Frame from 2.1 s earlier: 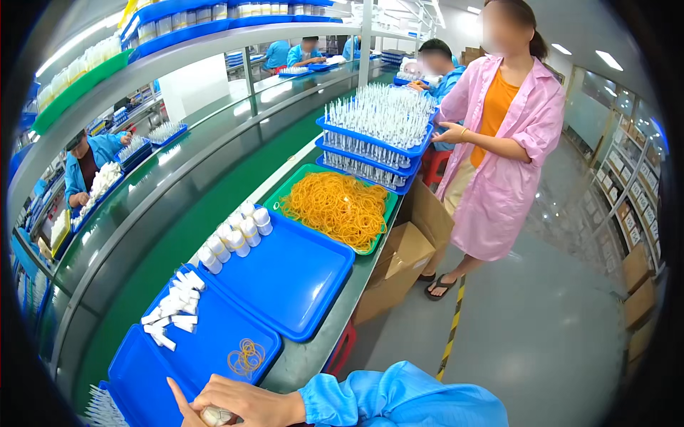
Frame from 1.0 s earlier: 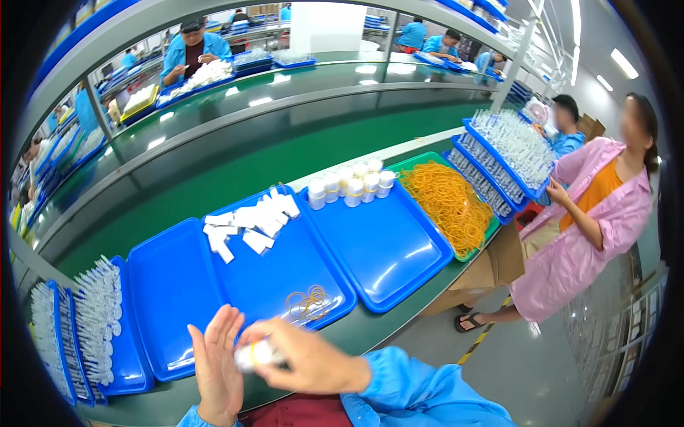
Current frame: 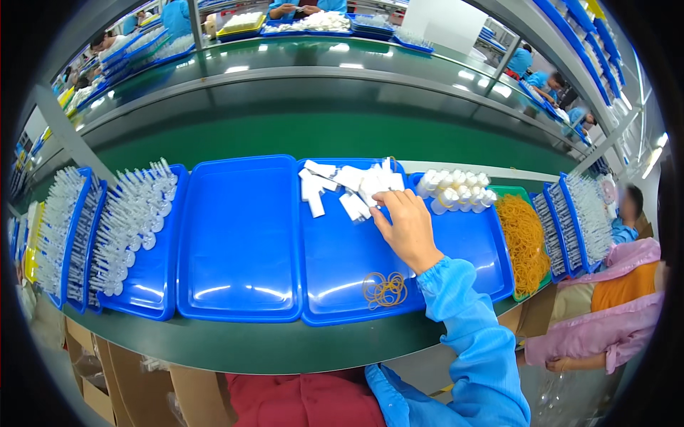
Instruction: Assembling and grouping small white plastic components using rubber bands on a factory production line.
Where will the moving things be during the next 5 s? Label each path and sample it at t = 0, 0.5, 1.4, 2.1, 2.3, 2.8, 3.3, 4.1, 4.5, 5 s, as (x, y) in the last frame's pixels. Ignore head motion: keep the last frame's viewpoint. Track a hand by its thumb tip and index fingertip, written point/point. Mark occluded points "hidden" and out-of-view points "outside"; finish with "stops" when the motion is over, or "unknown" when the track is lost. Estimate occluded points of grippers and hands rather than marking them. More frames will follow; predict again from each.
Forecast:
clear pronged plastic holder: hidden hidden hidden hidden hidden (137, 235) (268, 318) (308, 332) (260, 320) (304, 339)
white plastic sleeve: hidden (377, 166) (405, 146) (403, 116) (396, 149) (347, 296) (338, 283) (340, 299) (267, 305) (318, 328)
white plastic sleeve: hidden (330, 239) (330, 239) (330, 239) (330, 239) (330, 239) (330, 239) (330, 239) (330, 239) (352, 281)
orange rubber band: hidden hidden (400, 155) (369, 96) (361, 96) (333, 96) (283, 99) stops
left hand: (235, 409)/(230, 413) (228, 405)/(223, 397) (215, 353)/(213, 339) (210, 349)/(206, 333) (189, 305)/(187, 291) (148, 246)/(148, 242) (270, 335)/(271, 326) (306, 351)/(308, 336) (262, 335)/(251, 324) (299, 357)/(307, 350)
right hand: (375, 210)/(381, 197) (373, 167)/(382, 160) (403, 150)/(408, 143) (387, 116)/(401, 106) (387, 156)/(385, 148) (342, 306)/(341, 269) (348, 268)/(336, 257) (351, 281)/(344, 263) (298, 283)/(299, 261) (357, 249)/(348, 269)

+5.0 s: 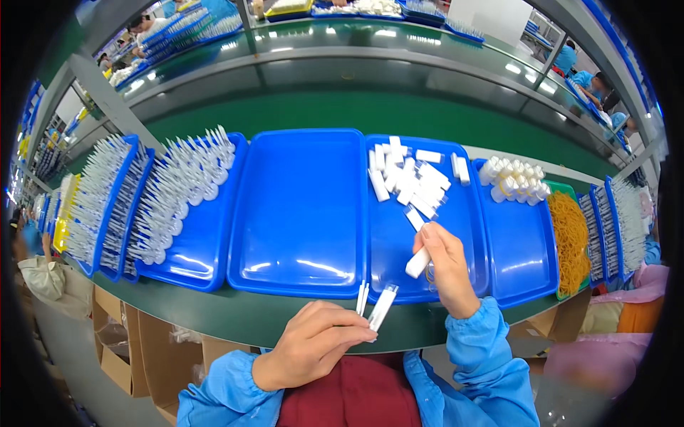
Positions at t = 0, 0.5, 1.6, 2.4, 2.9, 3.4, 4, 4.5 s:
clear pronged plastic holder: (366, 318) (380, 319) (373, 323) (353, 314) (353, 330) (354, 336) (356, 335) (341, 299)
white plastic sleeve: (419, 262) (391, 319) hidden hidden hidden hidden hidden hidden
white plastic sleeve: (415, 219) (415, 219) (381, 287) (380, 285) (380, 300) (378, 313) (378, 314) (351, 279)
left hand: (356, 338)/(370, 330) (371, 334)/(373, 319) (369, 337)/(376, 321) (354, 334)/(350, 307) (349, 343)/(345, 330) (347, 341)/(343, 336) (349, 339)/(341, 335) (337, 313)/(338, 308)
right hand: (425, 228)/(413, 249) (384, 293)/(391, 301) (372, 301)/(380, 267) (374, 287)/(385, 256) (368, 308)/(381, 275) (364, 320)/(377, 286) (364, 324)/(375, 287) (429, 219)/(433, 211)

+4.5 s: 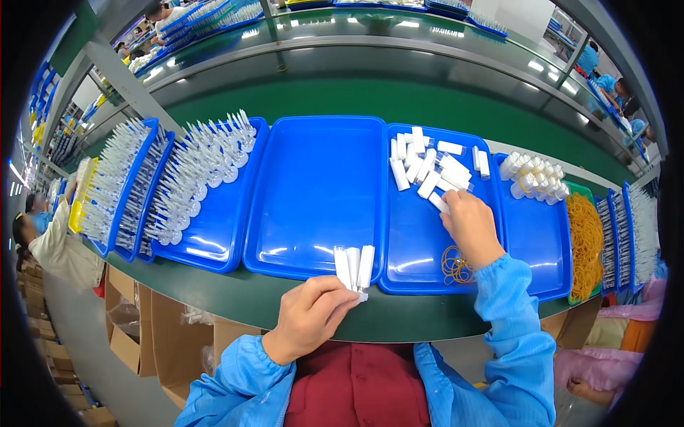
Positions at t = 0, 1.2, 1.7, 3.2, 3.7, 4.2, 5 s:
clear pronged plastic holder: (355, 286) (390, 317) (369, 330) (363, 283) (386, 309) (388, 336) (340, 279)
white plastic sleeve: (439, 203) (417, 293) hidden hidden hidden hidden hidden
orange rubber band: hidden hidden hidden (411, 297) (406, 290) (401, 284) (371, 269)
left hand: (350, 300)/(351, 295) (373, 335)/(389, 323) (374, 343)/(389, 310) (402, 295)/(386, 287) (393, 327)/(391, 307) (405, 340)/(421, 299) (358, 287)/(347, 243)
right hand: (446, 212)/(451, 203) (412, 259)/(414, 283) (359, 325)/(361, 304) (433, 289)/(435, 268) (383, 329)/(381, 272) (402, 238)/(423, 198) (400, 314)/(390, 243)

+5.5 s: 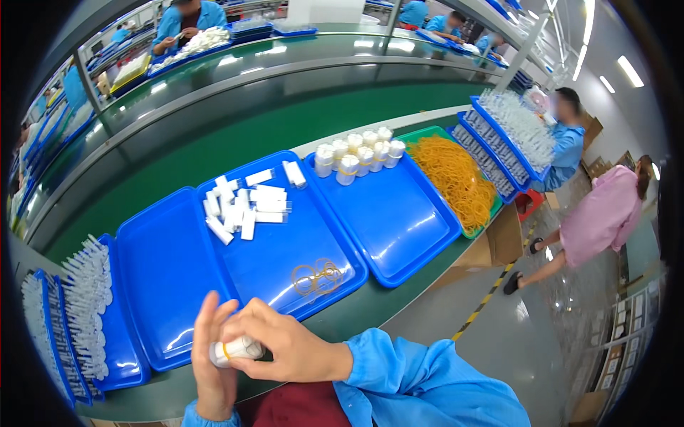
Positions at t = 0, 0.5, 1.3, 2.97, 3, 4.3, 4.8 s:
clear pronged plastic holder: (235, 350) (263, 291) (339, 173) stops
clear pronged plastic holder: hidden hidden hidden (257, 367) (258, 367) (278, 365) (256, 351)
white plastic sleeve: hidden hidden hidden (268, 309) (269, 308) (285, 354) hidden
white plastic sleeve: hidden hidden hidden (259, 248) (259, 248) (286, 326) (252, 339)
orange rubber band: (226, 351) (259, 292) hidden hidden hidden hidden hidden
left hand: (225, 361)/(211, 295) (181, 325)/(201, 298) (195, 335)/(195, 320) (263, 384)/(259, 370) (263, 384)/(259, 370) (282, 384)/(282, 373) (261, 366)/(246, 360)
right hand: (239, 360)/(229, 334) (273, 304)/(270, 266) (285, 216)/(274, 198) (265, 292)/(252, 274) (267, 292)/(253, 273) (270, 290)/(284, 308) (248, 311)/(247, 311)

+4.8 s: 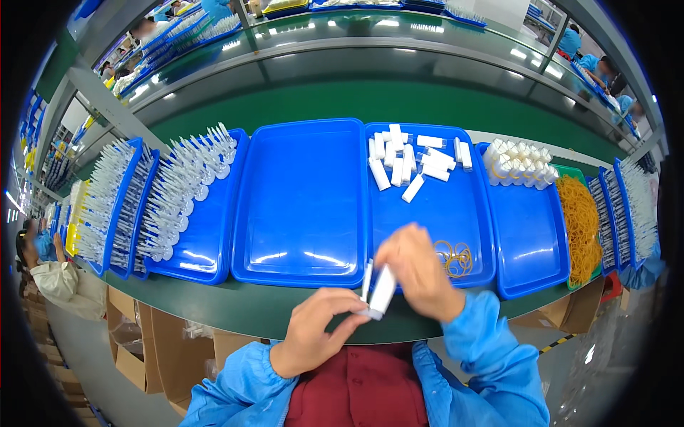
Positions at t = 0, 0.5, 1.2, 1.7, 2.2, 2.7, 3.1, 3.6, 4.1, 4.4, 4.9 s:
clear pronged plastic holder: (371, 302) (353, 295) (378, 320) (368, 315) (340, 286) (353, 306) (370, 310) (361, 308) (357, 331) (350, 319) (346, 316)
white plastic sleeve: (383, 289) (362, 279) hidden hidden hidden hidden hidden hidden hidden hidden hidden
white plastic sleeve: (413, 188) (413, 188) (411, 282) (376, 310) (343, 272) (358, 294) (380, 301) hidden hidden hidden hidden
white plastic sleeve: (378, 174) (378, 174) (378, 174) (378, 174) (380, 178) (383, 223) (388, 261) (376, 297) hidden hidden hidden
left hand: (363, 318)/(359, 307) (346, 309)/(351, 300) (366, 337)/(382, 330) (358, 324)/(358, 308) (347, 304)/(355, 294) (349, 324)/(361, 316) (358, 330)/(379, 322) (356, 321)/(344, 298) (370, 322)/(378, 309) (373, 332)/(372, 325) (378, 329)/(367, 324)
right hand: (387, 261)/(383, 260) (423, 205)/(419, 191) (407, 250)/(409, 271) (369, 284)/(378, 283) (390, 197)/(387, 186) (388, 214)/(381, 193) (393, 248)/(386, 229) (374, 298)/(379, 268) (353, 346)/(353, 294) (391, 314)/(391, 275) (449, 241)/(454, 238)

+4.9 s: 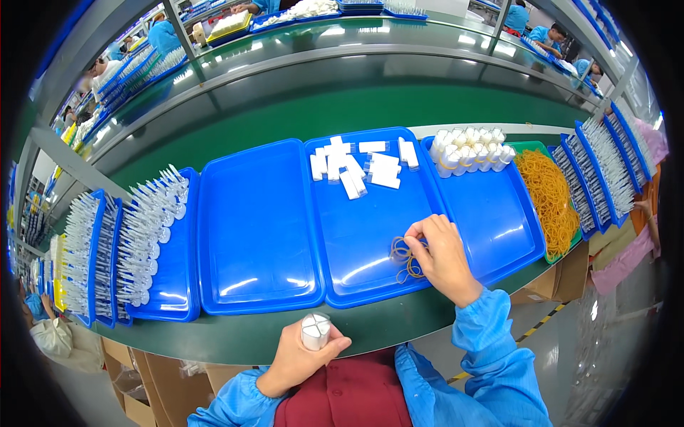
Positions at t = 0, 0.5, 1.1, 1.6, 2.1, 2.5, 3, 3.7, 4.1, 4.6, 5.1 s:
clear pronged plastic holder: (315, 333) (310, 332) (277, 289) (301, 311) (250, 293) (310, 309) (309, 314) (307, 320) (391, 252) (506, 165) (503, 166)
orange rubber band: (409, 246) (398, 239) hidden hidden (307, 252) (312, 311) (309, 315) (305, 321) (385, 251) hidden hidden
left hand: (349, 341)/(338, 338) (344, 342)/(330, 341) (314, 282)/(302, 274) (333, 318)/(327, 290) (290, 295)/(283, 273) (331, 308)/(304, 250) (311, 332)/(300, 287) (264, 294)/(316, 253) (253, 276)/(266, 244) (236, 279)/(233, 264) (236, 279)/(227, 260)
right hand: (407, 243)/(412, 238) (407, 227)/(407, 224) (343, 253)/(343, 244) (291, 326)/(271, 285) (379, 208)/(352, 178) (312, 325)/(299, 271) (309, 357)/(292, 300) (308, 333)/(305, 307) (391, 269)/(405, 231) (506, 168)/(519, 155) (393, 190)/(391, 180)

